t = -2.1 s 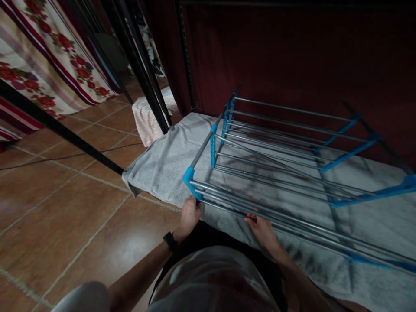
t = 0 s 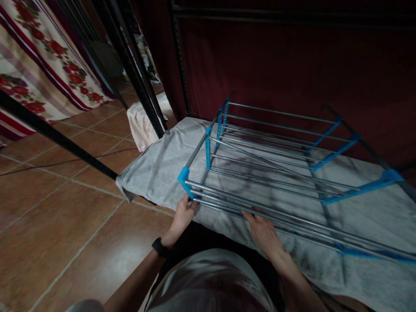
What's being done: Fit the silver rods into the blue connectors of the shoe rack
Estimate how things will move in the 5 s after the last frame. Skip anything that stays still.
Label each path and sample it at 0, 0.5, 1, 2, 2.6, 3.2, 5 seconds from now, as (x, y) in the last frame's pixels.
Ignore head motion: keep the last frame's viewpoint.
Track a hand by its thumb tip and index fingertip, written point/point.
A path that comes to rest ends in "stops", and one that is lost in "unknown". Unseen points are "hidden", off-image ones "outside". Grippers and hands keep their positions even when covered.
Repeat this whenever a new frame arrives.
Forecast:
shoe rack with blue connectors: (268, 172) (269, 173) (268, 172) (269, 172) (269, 172) (269, 172) (283, 160)
left hand: (197, 200)/(198, 198) (197, 199)/(197, 198) (196, 200)/(196, 199) (195, 207)/(191, 209) (238, 223)/(250, 218) (257, 222)/(270, 223) unknown
right hand: (255, 224)/(242, 213) (253, 221)/(241, 212) (254, 221)/(242, 212) (251, 220)/(247, 214) (265, 222)/(258, 215) (321, 255)/(319, 240) (405, 255)/(370, 247)

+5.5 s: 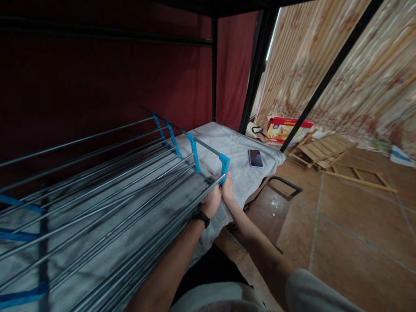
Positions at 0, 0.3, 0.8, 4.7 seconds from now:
shoe rack with blue connectors: (122, 192) (120, 193) (118, 196) (125, 206)

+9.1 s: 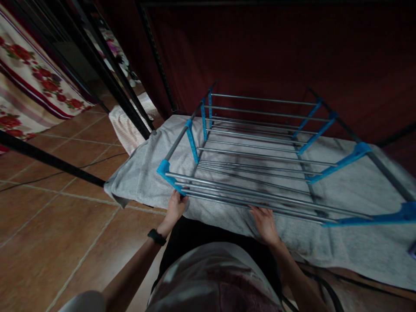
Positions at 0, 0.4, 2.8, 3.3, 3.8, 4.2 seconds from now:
shoe rack with blue connectors: (255, 160) (256, 160) (243, 153) (243, 154) (243, 150) (243, 150)
silver rod: (254, 206) (254, 206) (237, 200) (239, 202) (235, 201) (234, 201)
left hand: (186, 198)/(187, 194) (186, 199)/(187, 196) (222, 199)/(226, 198) stops
right hand: (252, 212)/(247, 206) (252, 212)/(247, 206) (328, 220)/(325, 220) (325, 220)/(322, 218) stops

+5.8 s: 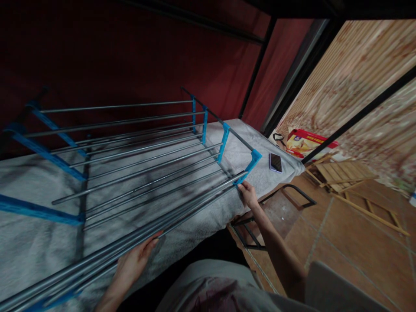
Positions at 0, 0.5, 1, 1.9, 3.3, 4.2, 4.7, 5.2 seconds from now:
shoe rack with blue connectors: (150, 172) (153, 172) (155, 173) (159, 173) (137, 176) (137, 176) (135, 172) (154, 166)
silver rod: (170, 230) (171, 228) (171, 229) (180, 225) hidden hidden hidden hidden
left hand: (153, 241)/(159, 235) (153, 241)/(161, 235) (154, 243)/(161, 234) outside/(69, 301) (51, 255)/(51, 247) (83, 241)/(77, 233) (60, 220)/(63, 215) (89, 187)/(87, 185)

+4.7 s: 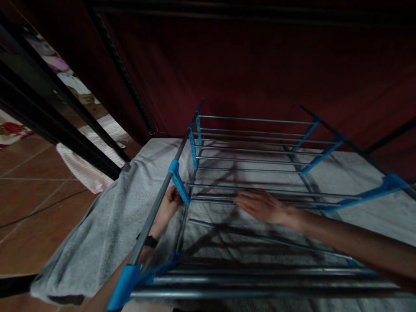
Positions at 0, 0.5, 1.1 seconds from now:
left hand: (183, 192)/(184, 189) (198, 173)/(197, 171) (198, 171)/(197, 167)
right hand: (240, 204)/(237, 207) (217, 174)/(214, 173) (209, 170)/(205, 168)

